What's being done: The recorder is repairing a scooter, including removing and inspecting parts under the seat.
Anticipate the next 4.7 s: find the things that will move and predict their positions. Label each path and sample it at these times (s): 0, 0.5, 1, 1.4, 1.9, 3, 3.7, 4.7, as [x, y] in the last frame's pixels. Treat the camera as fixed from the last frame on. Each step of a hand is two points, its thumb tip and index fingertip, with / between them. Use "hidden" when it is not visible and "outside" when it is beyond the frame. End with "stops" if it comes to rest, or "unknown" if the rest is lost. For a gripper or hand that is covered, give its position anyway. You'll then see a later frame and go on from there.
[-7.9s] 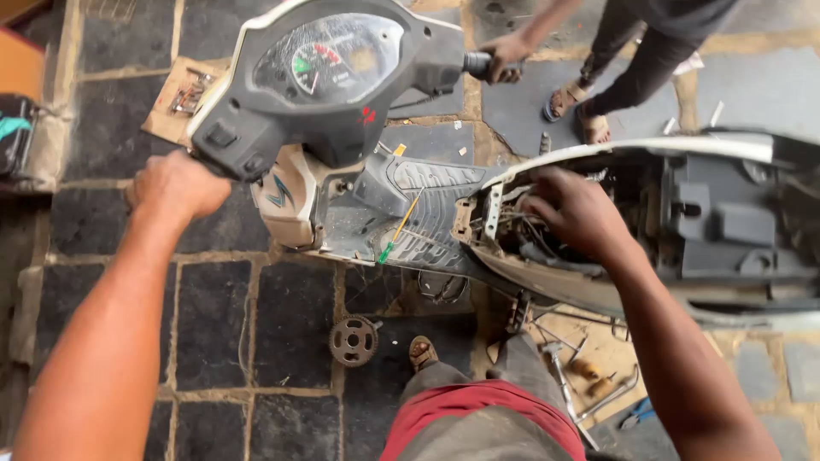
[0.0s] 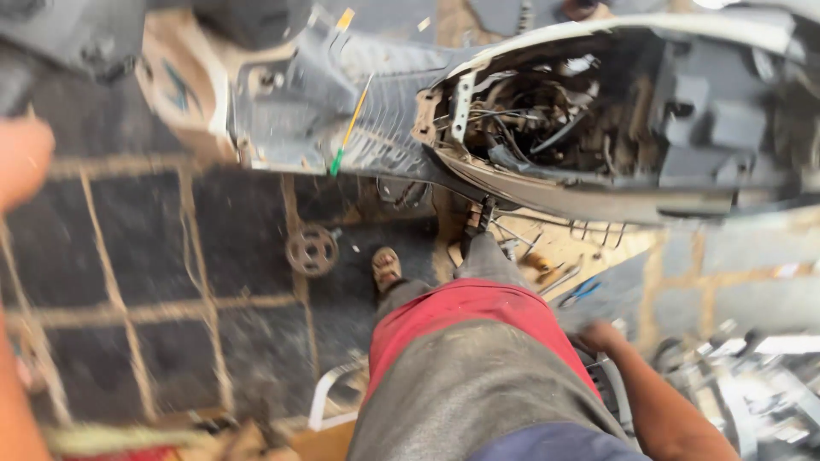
white and grey scooter: hidden hidden hidden [398, 41] [416, 30] [409, 48] [376, 52] [420, 63]
right hand: [576, 338]/[587, 340] [490, 384]/[492, 377] [476, 397]/[530, 377] [459, 448]/[513, 427] outside outside/[564, 423] [451, 378]/[449, 378] [475, 381]/[468, 381]

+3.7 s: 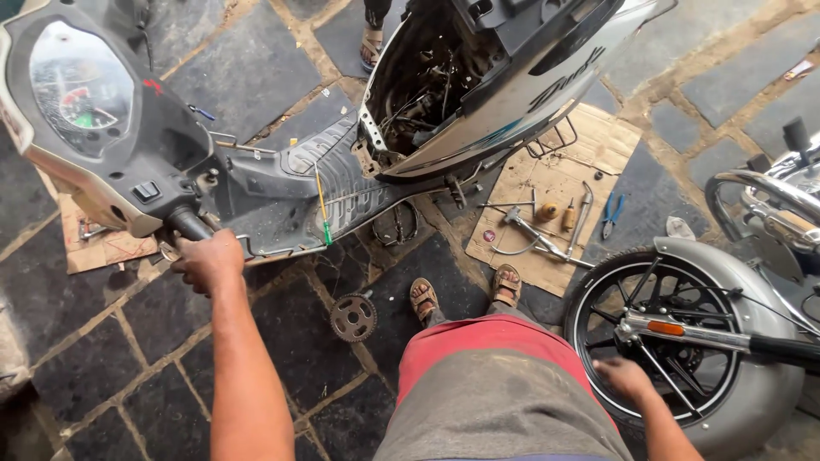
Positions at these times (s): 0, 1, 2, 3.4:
ignition key with blue head: [202, 113] [202, 113] [256, 122] [247, 86]
white and grey scooter: [369, 156] [403, 131] stops
left hand: [224, 236]/[170, 232] [305, 165]/[301, 159] [230, 135]/[252, 127] [206, 93]/[223, 85]
right hand: [592, 359]/[594, 363] [624, 355]/[621, 362] [618, 332]/[620, 334] [622, 367]/[617, 371]

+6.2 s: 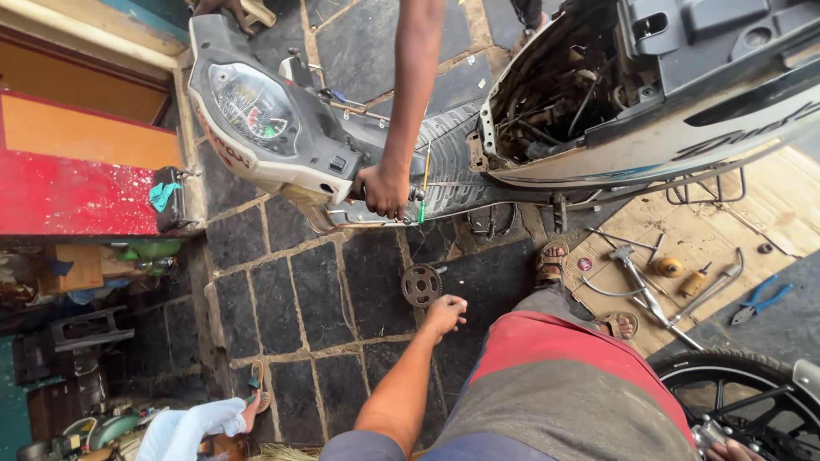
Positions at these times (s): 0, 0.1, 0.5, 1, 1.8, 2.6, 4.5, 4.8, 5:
white and grey scooter: [479, 151] [479, 151] [479, 151] [479, 151] [479, 151] [479, 151] [502, 240] [505, 238] [495, 241]
left hand: [465, 303]/[465, 304] [466, 306]/[465, 306] [471, 305]/[472, 305] [496, 209]/[480, 189] [570, 267]/[561, 269] [648, 321]/[644, 326] unknown
right hand: [733, 435]/[721, 431] [727, 443]/[717, 438] outside outside outside outside [752, 100]/[754, 82] [730, 120]/[720, 104] [695, 132]/[693, 116]

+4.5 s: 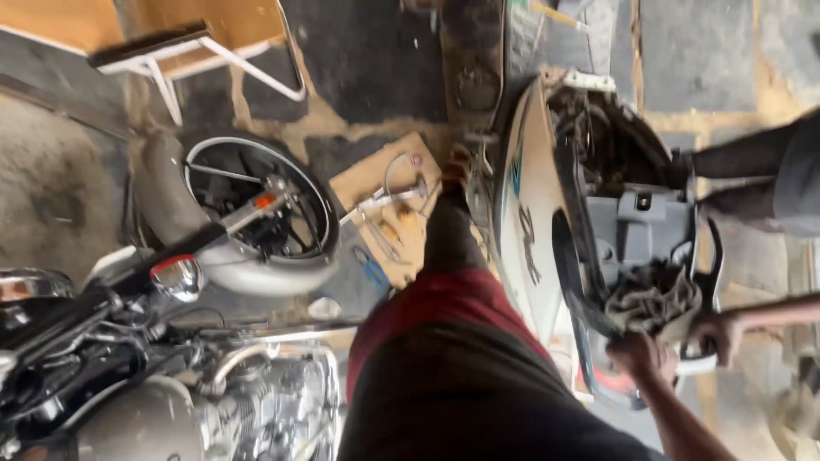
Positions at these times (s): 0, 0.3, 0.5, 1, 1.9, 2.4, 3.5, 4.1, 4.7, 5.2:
white and grey scooter: [589, 141] [612, 149] [623, 138] [619, 149] [603, 152] [609, 130] [615, 54] [661, 33] outside [575, 60]
right hand: [618, 360]/[624, 362] [626, 350]/[632, 346] [633, 330]/[637, 330] [641, 311]/[645, 314] [634, 307]/[638, 303] [637, 288]/[640, 283] [637, 246]/[635, 240] [610, 245]/[622, 255] [601, 193]/[619, 213] [538, 181]/[553, 196]

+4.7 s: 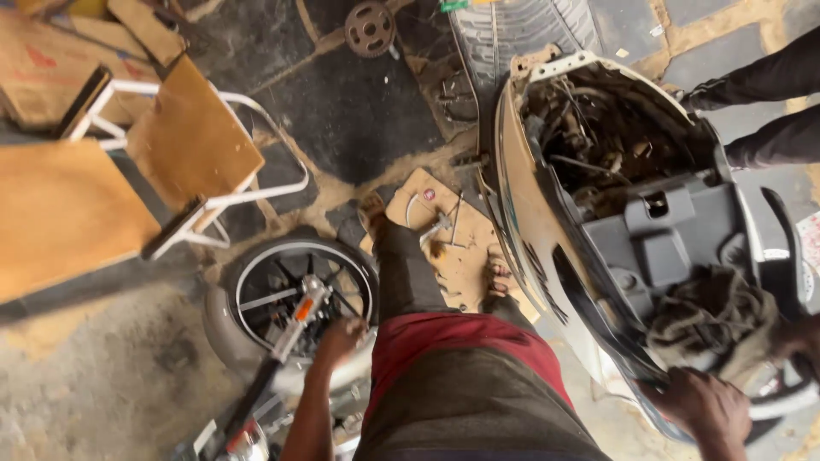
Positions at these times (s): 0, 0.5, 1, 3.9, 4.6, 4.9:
white and grey scooter: [570, 115] [574, 74] [574, 74] [642, 53] [697, 25] [689, 27]
left hand: [363, 328]/[363, 331] [260, 198]/[264, 206] outside outside outside outside
right hand: [639, 385]/[672, 395] [564, 322]/[590, 326] [539, 231]/[538, 225] outside outside/[792, 298] outside/[786, 298]

